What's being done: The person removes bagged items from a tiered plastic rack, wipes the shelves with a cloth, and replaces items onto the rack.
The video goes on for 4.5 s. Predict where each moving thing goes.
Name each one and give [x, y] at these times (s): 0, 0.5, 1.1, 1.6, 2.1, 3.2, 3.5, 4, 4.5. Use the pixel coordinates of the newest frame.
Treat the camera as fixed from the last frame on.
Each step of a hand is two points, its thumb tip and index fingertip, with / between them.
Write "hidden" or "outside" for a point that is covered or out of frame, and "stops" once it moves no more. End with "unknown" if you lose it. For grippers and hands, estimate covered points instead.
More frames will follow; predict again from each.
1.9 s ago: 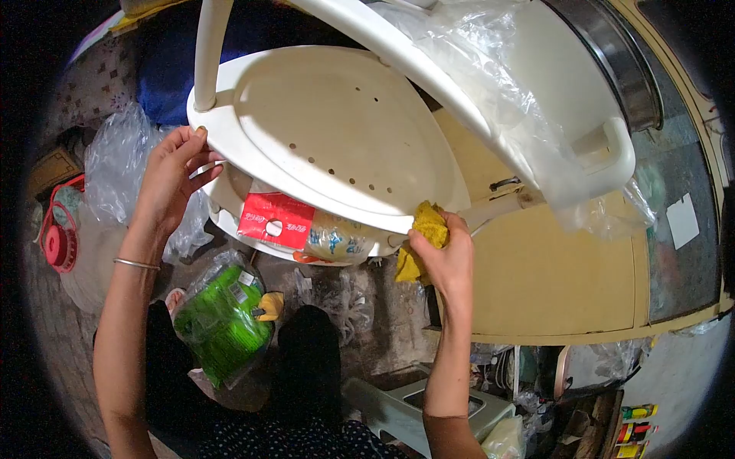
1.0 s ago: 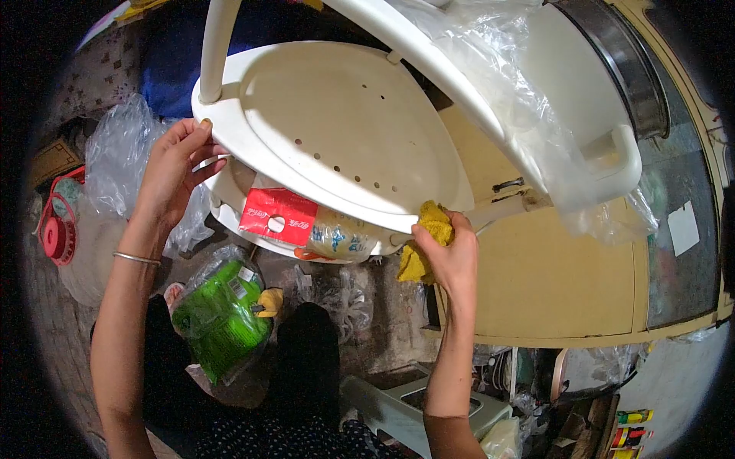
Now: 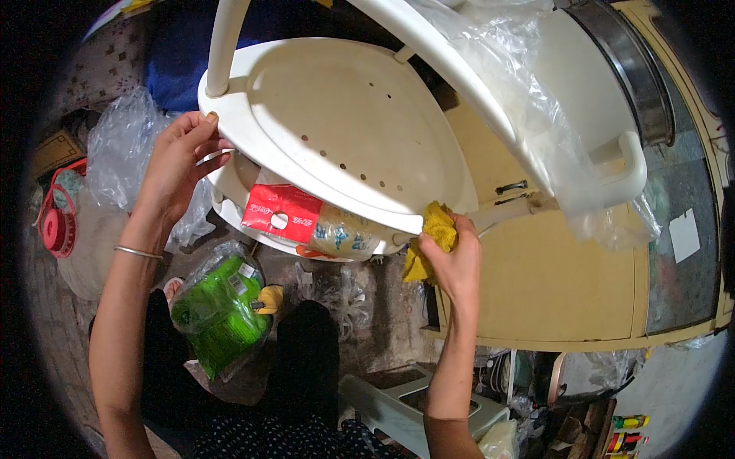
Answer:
yellow cleaning cloth: [432, 238] [411, 232] [388, 227] [388, 225] [388, 225] [427, 140] [393, 178] [309, 56] [398, 110]
left hand: [214, 114]/[214, 126] [213, 114]/[216, 127] [214, 115]/[216, 126] [214, 115]/[219, 126] [213, 115]/[217, 126] [226, 123]/[230, 130] stops
right hand: [428, 237]/[448, 218] [400, 223]/[431, 209] [376, 212]/[399, 207] [376, 211]/[399, 210] [375, 212]/[398, 211] [431, 140]/[436, 129] [399, 191]/[401, 180] [315, 69]/[314, 65] [391, 116]/[395, 113]

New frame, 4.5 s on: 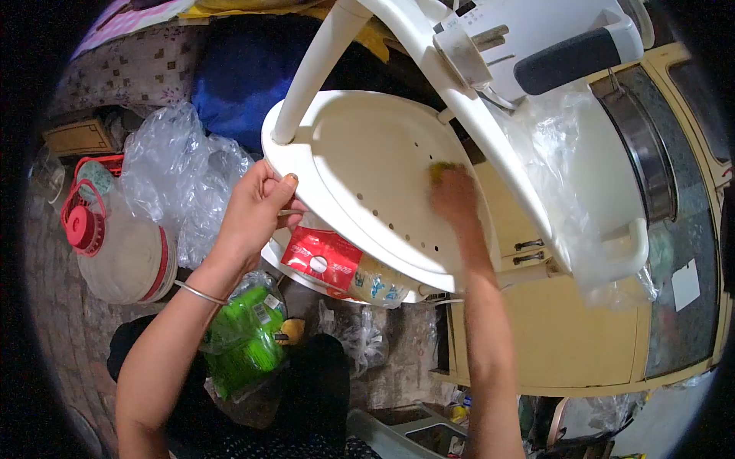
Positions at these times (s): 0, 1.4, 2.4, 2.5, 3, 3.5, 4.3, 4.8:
yellow cleaning cloth: [440, 173] [462, 219] [486, 213] [487, 208] [478, 204] stops
right hand: [434, 179]/[437, 175] [465, 226]/[464, 205] [485, 205]/[490, 199] [482, 198]/[493, 193] [458, 208]/[483, 198] stops

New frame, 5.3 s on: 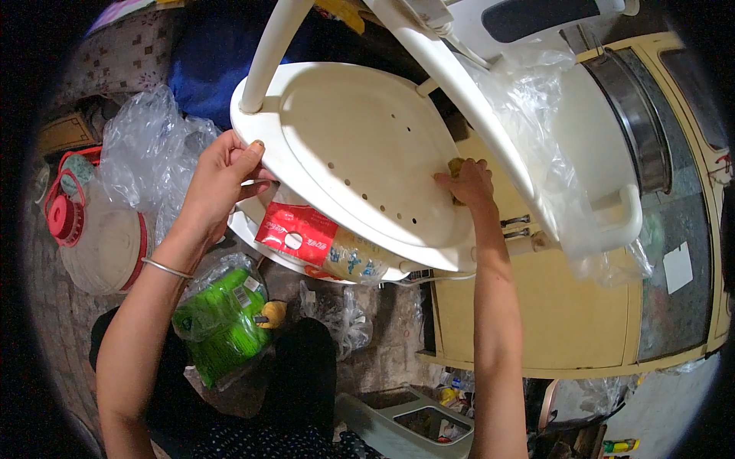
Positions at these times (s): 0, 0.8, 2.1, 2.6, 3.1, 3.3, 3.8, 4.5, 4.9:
yellow cleaning cloth: [457, 176] [457, 175] [456, 174] [457, 174] [457, 173] [456, 173] [456, 173] [408, 158] [319, 133]
right hand: [436, 180]/[464, 171] [436, 180]/[464, 171] [435, 178]/[464, 170] [436, 179]/[464, 171] [434, 179]/[463, 171] [433, 178]/[463, 170] [435, 178]/[463, 169] [410, 166]/[409, 151] [334, 157]/[315, 145]

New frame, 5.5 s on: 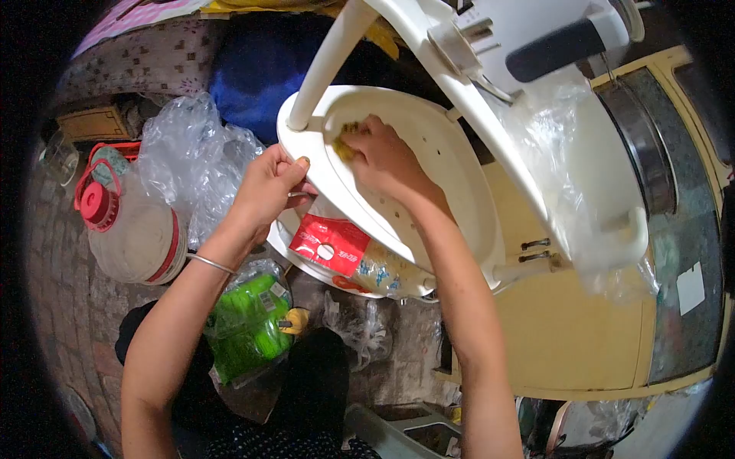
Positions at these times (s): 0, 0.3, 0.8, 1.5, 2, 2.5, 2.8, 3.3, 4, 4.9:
yellow cleaning cloth: [347, 142] [390, 174] [381, 144] [381, 149] [381, 149] [381, 149] [381, 149] stops
right hand: [359, 158]/[346, 146] [405, 188]/[392, 179] [349, 135]/[367, 129] [351, 139]/[369, 127] [350, 140]/[368, 129] [350, 140]/[370, 128] [346, 140]/[369, 127] [346, 142]/[369, 126] [348, 154]/[374, 125] [342, 155]/[372, 128]

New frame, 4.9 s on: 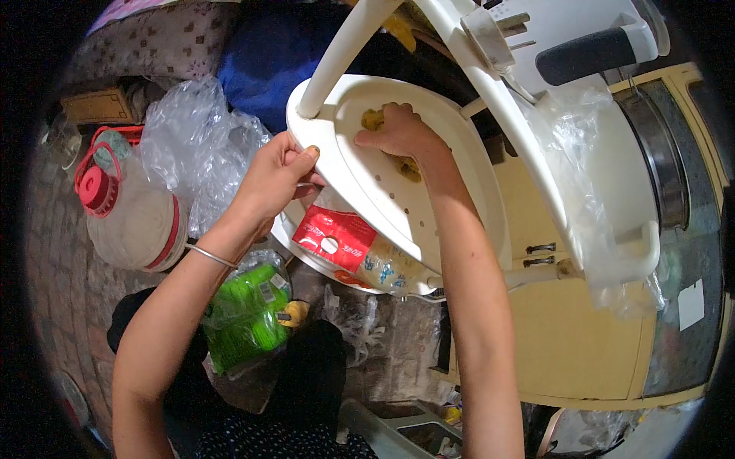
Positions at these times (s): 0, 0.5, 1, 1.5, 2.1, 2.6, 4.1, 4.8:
right hand: [353, 147]/[385, 121] [360, 157]/[384, 121] [367, 162]/[385, 124] [365, 160]/[382, 125] [347, 142]/[369, 124] [344, 141]/[368, 123] [383, 193]/[382, 134] [381, 192]/[382, 137]

